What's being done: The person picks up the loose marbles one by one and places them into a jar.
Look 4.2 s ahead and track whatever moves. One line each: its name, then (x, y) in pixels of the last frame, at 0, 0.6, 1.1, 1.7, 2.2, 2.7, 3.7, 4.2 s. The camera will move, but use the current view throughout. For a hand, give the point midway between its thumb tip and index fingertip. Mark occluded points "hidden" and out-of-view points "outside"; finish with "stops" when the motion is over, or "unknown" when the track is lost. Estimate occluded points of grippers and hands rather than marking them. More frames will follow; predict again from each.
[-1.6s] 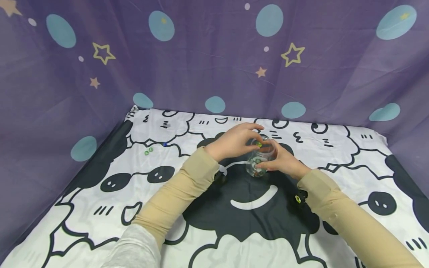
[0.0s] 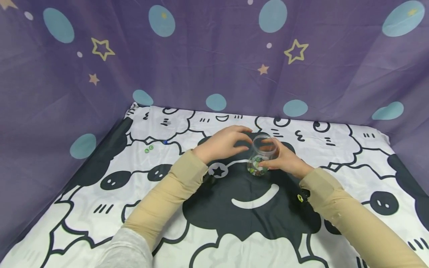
left hand: (245, 147) (234, 152) (217, 155) (201, 159) (187, 160) (170, 151) (161, 142) (161, 143)

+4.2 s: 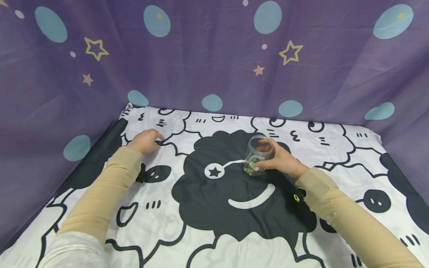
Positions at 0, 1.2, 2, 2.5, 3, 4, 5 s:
blue glass marble: (161, 143) (161, 143) (161, 143) (161, 143) (164, 142) (174, 140) (194, 142)

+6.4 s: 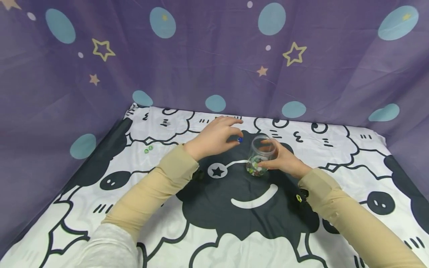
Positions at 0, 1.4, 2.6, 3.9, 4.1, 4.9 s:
blue glass marble: (240, 140) (259, 142) (256, 165) stops
left hand: (236, 141) (254, 144) (239, 151) (200, 162) (196, 162) (171, 157)

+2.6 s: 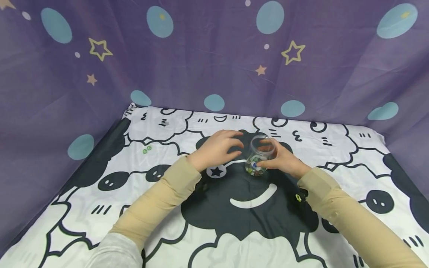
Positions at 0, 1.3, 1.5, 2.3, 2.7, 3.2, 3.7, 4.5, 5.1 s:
left hand: (237, 151) (198, 162) (195, 162) (169, 157) (152, 151) (142, 152) stops

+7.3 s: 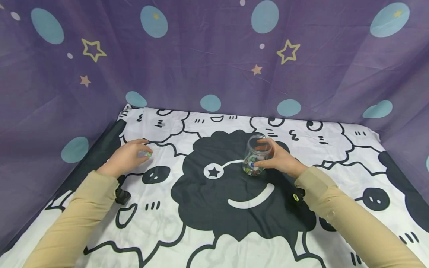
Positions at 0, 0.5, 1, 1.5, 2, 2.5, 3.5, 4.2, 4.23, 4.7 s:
green glass marble: (149, 155) (157, 156) (165, 156) (178, 152) (191, 149) (209, 143) (245, 139) (257, 140) (258, 140) hidden
left hand: (145, 157) (153, 158) (160, 157) (174, 153) (188, 150) (205, 145) (242, 142) (254, 143) (254, 143) (250, 142)

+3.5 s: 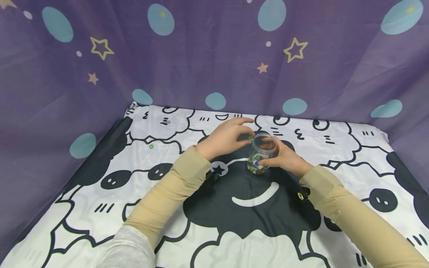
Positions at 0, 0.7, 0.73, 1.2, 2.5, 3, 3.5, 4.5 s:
green glass marble: (251, 138) (263, 139) (263, 139) hidden hidden hidden hidden hidden
left hand: (247, 140) (259, 142) (259, 142) (255, 141) (228, 159) (220, 162) (209, 164) (175, 158)

